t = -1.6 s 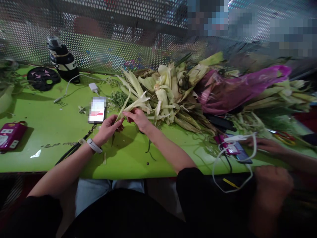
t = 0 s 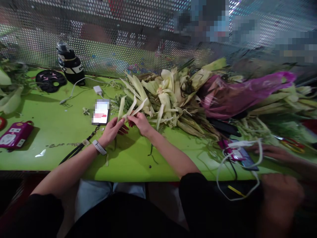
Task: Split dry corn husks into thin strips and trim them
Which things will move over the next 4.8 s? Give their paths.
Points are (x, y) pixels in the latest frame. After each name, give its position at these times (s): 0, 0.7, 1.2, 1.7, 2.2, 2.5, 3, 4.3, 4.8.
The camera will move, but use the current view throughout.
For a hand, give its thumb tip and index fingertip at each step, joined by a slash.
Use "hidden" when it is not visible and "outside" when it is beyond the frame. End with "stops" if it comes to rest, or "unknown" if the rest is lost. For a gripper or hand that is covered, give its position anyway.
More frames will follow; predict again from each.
pale green corn husk with split strips: (128, 113) (126, 116) (139, 108) (116, 124) (124, 121) (129, 119) (123, 124) (122, 121) (120, 121)
left hand: (125, 120)/(125, 121) (123, 119)/(123, 118) (114, 114)/(117, 116) (116, 115)/(116, 116) (125, 121)/(120, 121) (127, 122)/(127, 127) (126, 121)/(123, 122) (122, 117)/(120, 122) (120, 116)/(119, 121)
right hand: (125, 116)/(128, 119) (128, 113)/(131, 118) (137, 107)/(138, 106) (126, 129)/(121, 122) (130, 116)/(127, 113) (136, 110)/(132, 111) (130, 116)/(129, 108) (126, 129)/(129, 130) (125, 129)/(126, 130)

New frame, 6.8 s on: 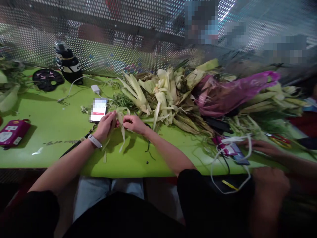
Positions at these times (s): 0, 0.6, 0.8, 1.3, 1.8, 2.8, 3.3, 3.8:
left hand: (116, 111)/(117, 117) (117, 113)/(117, 117) (119, 114)/(119, 118) (125, 119)/(125, 122) (121, 116)/(121, 117) (119, 115)/(124, 117) (120, 117)/(121, 116) (120, 113)/(119, 120)
right hand: (124, 124)/(125, 126) (123, 120)/(123, 118) (125, 116)/(127, 120) (137, 100)/(132, 107) (124, 122)/(124, 123) (120, 122)/(122, 125) (124, 117)/(122, 115) (122, 116)/(124, 118)

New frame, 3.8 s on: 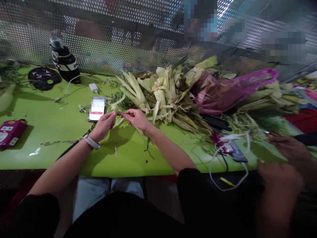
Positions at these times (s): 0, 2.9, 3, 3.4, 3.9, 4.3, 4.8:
pale green corn husk with split strips: (119, 114) (121, 117) (121, 116) (119, 116) (123, 120) (124, 122) (120, 116)
left hand: (118, 112)/(118, 119) (119, 114)/(121, 118) (120, 115)/(121, 119) (120, 114)/(119, 119) (126, 124)/(125, 127) (126, 124)/(121, 129) (118, 114)/(118, 116)

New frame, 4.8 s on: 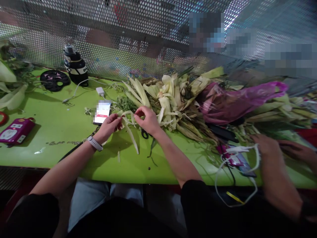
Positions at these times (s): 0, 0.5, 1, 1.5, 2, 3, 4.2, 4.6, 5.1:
right hand: (135, 115)/(135, 115) (126, 119)/(128, 121) (127, 116)/(129, 120) (126, 119)/(127, 121) (126, 120)/(126, 122) (118, 133)/(121, 133) (128, 118)/(130, 120) (126, 124)/(126, 124) (132, 116)/(132, 116)

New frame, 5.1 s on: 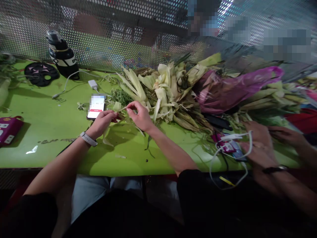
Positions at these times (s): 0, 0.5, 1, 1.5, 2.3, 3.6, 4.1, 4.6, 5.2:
pale green corn husk with split strips: (119, 114) (116, 116) (112, 117) (111, 115) (105, 111) (115, 117) (120, 116) (182, 86) hidden
left hand: (118, 114)/(117, 120) (114, 112)/(112, 117) (109, 111)/(106, 116) (110, 110)/(103, 116) (105, 104)/(102, 110) (113, 118)/(105, 122) (117, 113)/(116, 120) (116, 113)/(117, 113) (126, 112)/(125, 112)
right hand: (127, 109)/(126, 110) (130, 111)/(126, 108) (122, 112)/(122, 109) (120, 114)/(123, 116) (131, 104)/(129, 107) (122, 119)/(125, 122) (130, 112)/(132, 115) (202, 74)/(196, 70) (144, 88)/(143, 91)

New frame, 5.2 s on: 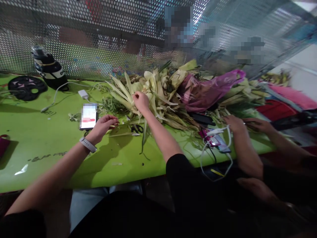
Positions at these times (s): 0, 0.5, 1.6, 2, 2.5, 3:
long pale green corn husk: (122, 91) (122, 91) (122, 91) (121, 91) (122, 86) (119, 84)
left hand: (118, 120)/(118, 120) (129, 109)/(132, 105) (129, 113)/(133, 108) (129, 114)/(133, 108) (130, 107)/(131, 104) (125, 91)/(123, 94)

